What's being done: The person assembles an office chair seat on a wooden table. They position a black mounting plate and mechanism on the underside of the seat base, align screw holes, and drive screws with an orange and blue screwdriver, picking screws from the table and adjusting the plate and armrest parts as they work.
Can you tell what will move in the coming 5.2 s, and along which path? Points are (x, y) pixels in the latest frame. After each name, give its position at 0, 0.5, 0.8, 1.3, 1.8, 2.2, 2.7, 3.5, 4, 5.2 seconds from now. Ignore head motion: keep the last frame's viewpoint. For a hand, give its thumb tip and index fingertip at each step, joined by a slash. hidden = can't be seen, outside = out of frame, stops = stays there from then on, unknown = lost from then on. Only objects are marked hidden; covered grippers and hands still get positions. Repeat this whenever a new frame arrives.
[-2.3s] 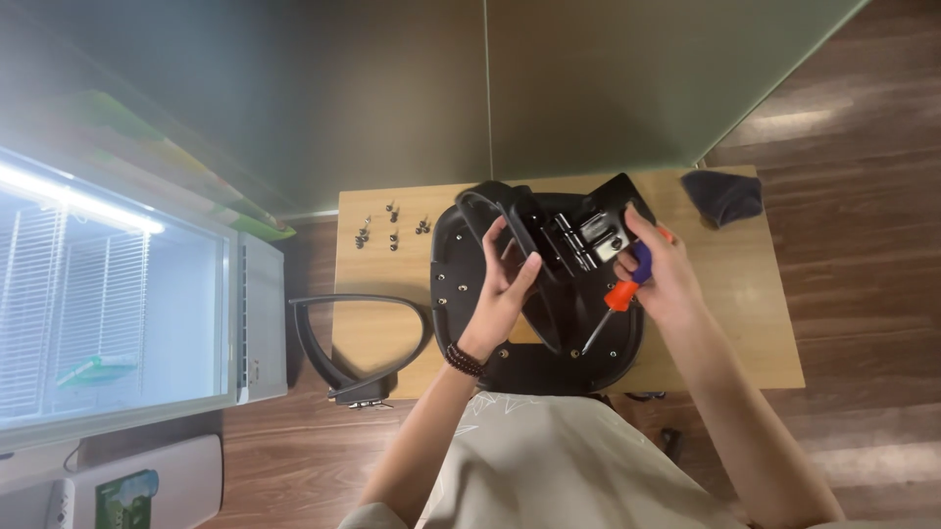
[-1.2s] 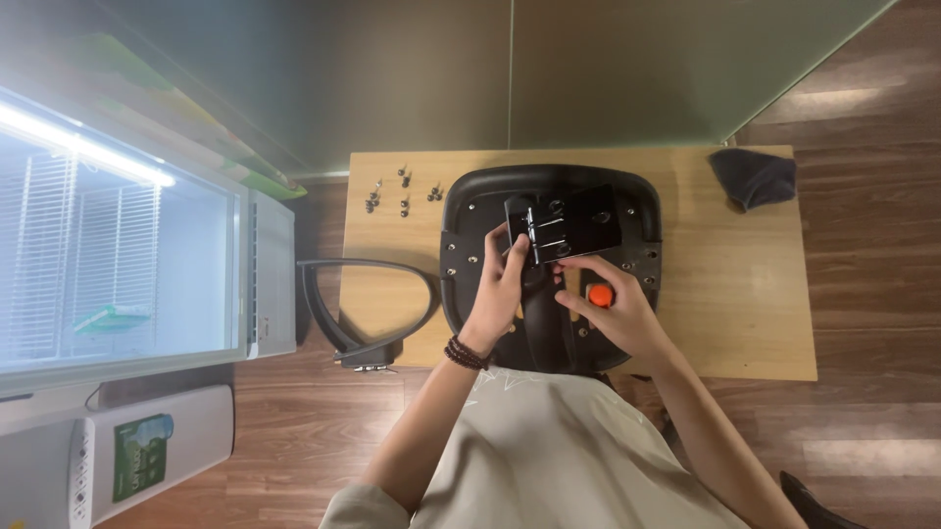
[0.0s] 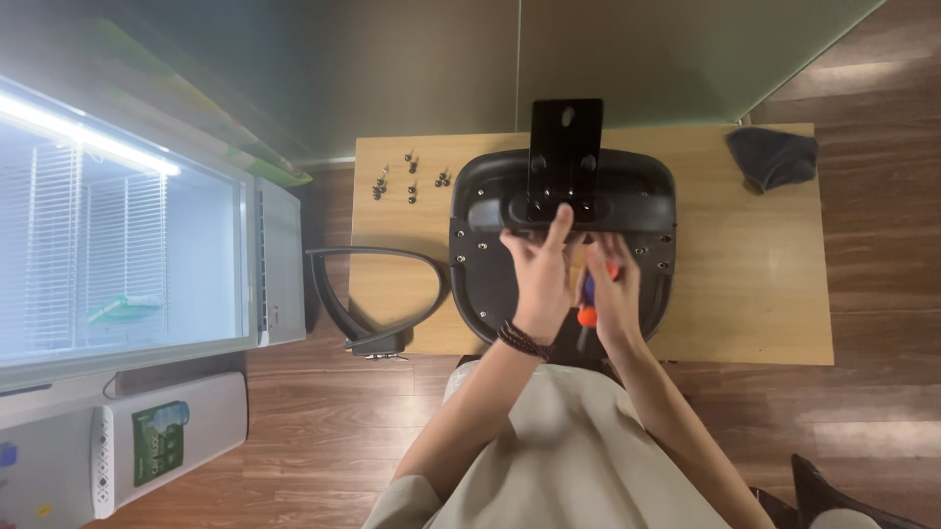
black loop armrest with mounting plate: (566, 198) (603, 220) (615, 219) (642, 228) (640, 235) (641, 240) (642, 249) (651, 262) (654, 262) (643, 262)
black loop armrest with mounting plate: (376, 298) (376, 298) (376, 298) (376, 298) (376, 298) (386, 298) (350, 296) (473, 272) (497, 261) (490, 260)
orange and blue screwdriver: (593, 298) (611, 287) (619, 280) (664, 282) (670, 290) (675, 292) (682, 296) (694, 285) (696, 284) (690, 279)
left hand: (565, 213)/(529, 209) (591, 243)/(588, 243) (582, 261)/(586, 258) (379, 341)/(337, 374) (397, 346)/(339, 330) (400, 357)/(404, 325) (381, 359)/(372, 328) (457, 265)/(470, 249) (471, 247)/(487, 235) (466, 247)/(487, 238)
right hand: (592, 244)/(593, 216) (609, 238)/(624, 224) (618, 232)/(636, 212) (652, 240)/(656, 225) (657, 244)/(658, 230) (663, 250)/(662, 238) (662, 257)/(662, 245) (675, 254)/(663, 233) (679, 255)/(671, 222) (669, 251)/(677, 225)

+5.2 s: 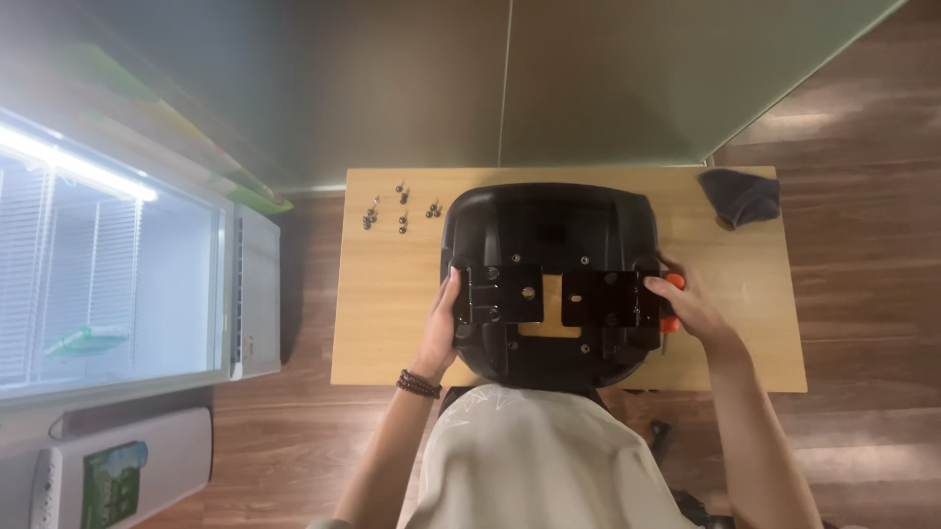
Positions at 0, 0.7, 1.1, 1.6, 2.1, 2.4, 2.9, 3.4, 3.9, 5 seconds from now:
black loop armrest with mounting plate: (625, 291) (638, 285) (646, 290) (626, 285) (615, 289) (607, 284) (583, 281) (561, 265) (539, 281) (508, 274)
black loop armrest with mounting plate: (478, 285) (401, 290) (350, 336) (369, 330) (377, 333) (377, 331) (383, 334) stops
orange and blue screwdriver: (670, 307) (680, 305) (687, 312) (671, 305) (661, 310) (655, 308) (633, 303) (603, 297) (589, 297) (469, 192)
left hand: (454, 273)/(474, 266) (426, 300)/(410, 293) (382, 409)/(371, 360) (390, 406)/(380, 366) (391, 399)/(389, 361) (391, 399)/(387, 358) (481, 304)/(457, 271) (550, 300)/(562, 271) (531, 334)/(530, 290) (529, 284)/(542, 298)
right hand: (650, 279)/(656, 255) (662, 284)/(672, 255) (668, 288)/(668, 256) (650, 278)/(642, 265) (641, 279)/(632, 267) (634, 274)/(630, 256) (611, 272)/(598, 251) (586, 258)/(574, 250) (560, 264)/(551, 256) (455, 210)/(452, 190)

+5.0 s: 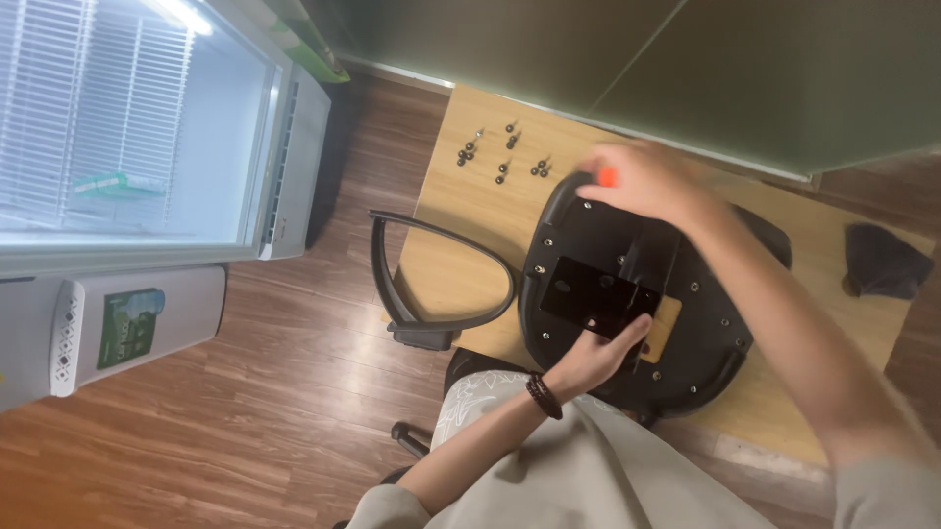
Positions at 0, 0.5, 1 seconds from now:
black loop armrest with mounting plate: (620, 294) (602, 283) (635, 304)
orange and blue screwdriver: (607, 176) (534, 139) (575, 141)
left hand: (647, 320)/(648, 333) (648, 306)/(649, 318) (672, 333)/(667, 337)
right hand: (582, 193)/(585, 164) (500, 167)/(495, 169) (528, 163)/(525, 157)

